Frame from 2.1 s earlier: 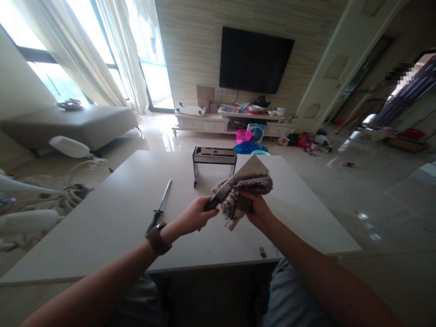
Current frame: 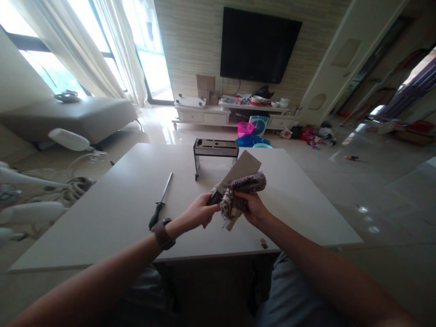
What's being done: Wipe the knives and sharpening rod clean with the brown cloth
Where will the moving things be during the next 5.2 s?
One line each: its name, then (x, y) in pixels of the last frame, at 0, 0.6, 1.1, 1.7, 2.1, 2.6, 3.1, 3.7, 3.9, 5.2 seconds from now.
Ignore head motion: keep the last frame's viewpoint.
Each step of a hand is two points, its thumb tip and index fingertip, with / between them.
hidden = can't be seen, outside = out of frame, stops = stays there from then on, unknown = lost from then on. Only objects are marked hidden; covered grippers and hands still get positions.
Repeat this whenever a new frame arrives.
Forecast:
steel cleaver with black handle: (236, 174) (230, 186) (230, 186) (229, 193) (228, 191) (232, 189) (228, 180) (233, 180) (231, 182) (235, 170)
brown patterned cloth: (241, 193) (256, 181) (252, 184) (266, 177) (260, 178) (276, 172) (259, 177) (255, 180) (258, 178) (238, 192)
left hand: (221, 207)/(219, 207) (219, 206)/(212, 206) (220, 207)/(213, 208) (210, 210)/(201, 213) (214, 208)/(206, 210) (214, 207)/(205, 210) (212, 202)/(202, 205) (218, 205)/(211, 207) (219, 207)/(213, 207) (220, 207)/(220, 204)
right hand: (233, 192)/(235, 186) (250, 179)/(251, 174) (247, 182)/(248, 178) (261, 174)/(261, 170) (254, 177)/(255, 173) (271, 170)/(272, 167) (257, 173)/(258, 169) (249, 181)/(250, 175) (251, 177)/(252, 173) (230, 194)/(232, 187)

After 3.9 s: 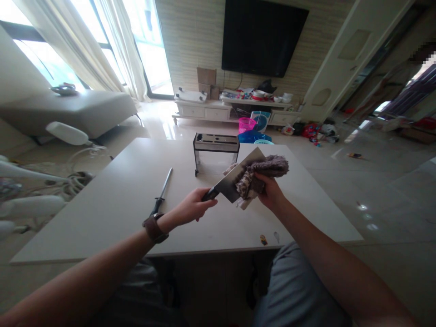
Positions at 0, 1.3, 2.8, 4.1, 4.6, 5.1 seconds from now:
steel cleaver with black handle: (232, 178) (236, 165) (235, 166) (232, 166) (234, 168) (231, 187)
brown patterned cloth: (259, 174) (238, 189) (241, 186) (242, 186) (241, 187) (262, 174)
left hand: (219, 203)/(213, 203) (220, 203)/(220, 200) (223, 206)/(221, 203) (221, 201)/(217, 201) (224, 206)/(222, 203) (217, 209)/(212, 208)
right hand: (252, 173)/(253, 169) (230, 190)/(232, 183) (232, 191)/(236, 181) (233, 197)/(236, 181) (232, 191)/(235, 182) (256, 173)/(258, 168)

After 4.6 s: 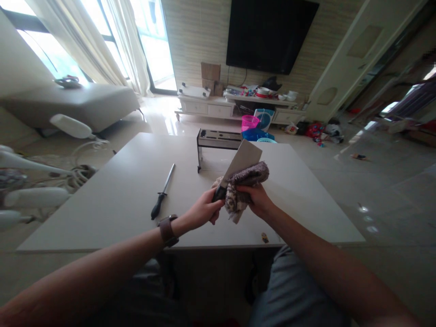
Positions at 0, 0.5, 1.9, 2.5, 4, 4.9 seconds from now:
steel cleaver with black handle: (238, 165) (234, 184) (232, 174) (233, 184) stops
brown patterned cloth: (244, 184) (265, 172) (252, 178) (268, 171) (262, 175) (259, 177)
left hand: (227, 203)/(225, 199) (220, 206)/(214, 204) (223, 201)/(217, 200) (218, 204)/(212, 204) (224, 205)/(220, 204) (222, 206)/(217, 204)
right hand: (235, 188)/(238, 179) (259, 171)/(262, 165) (248, 175)/(249, 171) (263, 168)/(264, 165) (257, 174)/(258, 169) (255, 175)/(255, 171)

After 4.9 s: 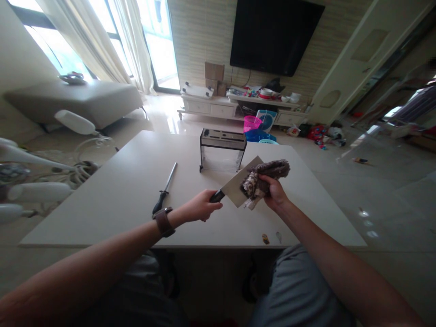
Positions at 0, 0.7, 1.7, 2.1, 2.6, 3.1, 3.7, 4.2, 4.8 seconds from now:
brown patterned cloth: (262, 178) (260, 178) (260, 177) (258, 178) (259, 178) (258, 178) (257, 178) (260, 177) (271, 172)
left hand: (224, 206)/(219, 204) (222, 207)/(217, 205) (222, 207)/(217, 205) (221, 207)/(216, 205) (221, 208)/(216, 206) (221, 208)/(216, 206) (220, 208)/(216, 207) (219, 206)/(213, 205) (215, 203)/(209, 201)
right hand: (257, 176)/(257, 172) (256, 176)/(256, 172) (255, 176)/(255, 172) (254, 176)/(254, 172) (254, 176)/(254, 173) (254, 176)/(254, 173) (253, 177)/(253, 173) (255, 174)/(255, 170) (266, 169)/(266, 167)

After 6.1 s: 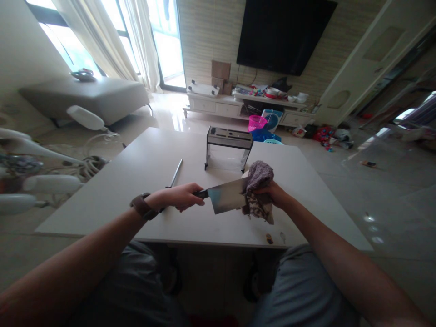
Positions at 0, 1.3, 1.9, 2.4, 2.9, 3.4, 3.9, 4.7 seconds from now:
steel cleaver with black handle: (225, 195) (232, 163) (247, 166) (228, 176) (244, 162) (243, 171) (244, 170) (244, 181)
brown patterned cloth: (259, 188) (264, 174) (256, 182) (282, 170) (251, 182) (262, 176) (249, 188) (276, 172)
left hand: (207, 206)/(203, 203) (216, 185)/(208, 187) (228, 184)/(228, 202) (222, 184)/(219, 195) (240, 196)/(235, 191) (239, 201)/(233, 207) (241, 206)/(234, 212) (234, 206)/(224, 211)
right hand: (252, 194)/(251, 183) (262, 173)/(263, 169) (253, 179)/(254, 174) (282, 164)/(281, 162) (245, 180)/(246, 175) (257, 174)/(257, 170) (242, 186)/(242, 182) (270, 167)/(271, 165)

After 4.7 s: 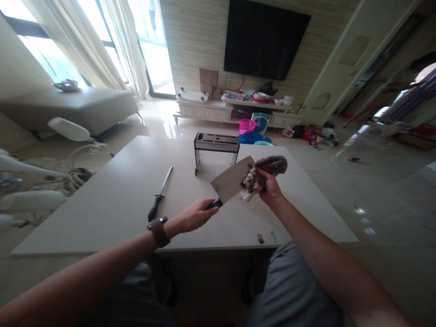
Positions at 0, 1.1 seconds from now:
steel cleaver with black handle: (230, 183) (229, 173)
brown patterned cloth: (262, 174) (234, 190)
left hand: (221, 210)/(212, 215) (225, 208)/(221, 215)
right hand: (256, 169)/(257, 166) (227, 189)/(230, 182)

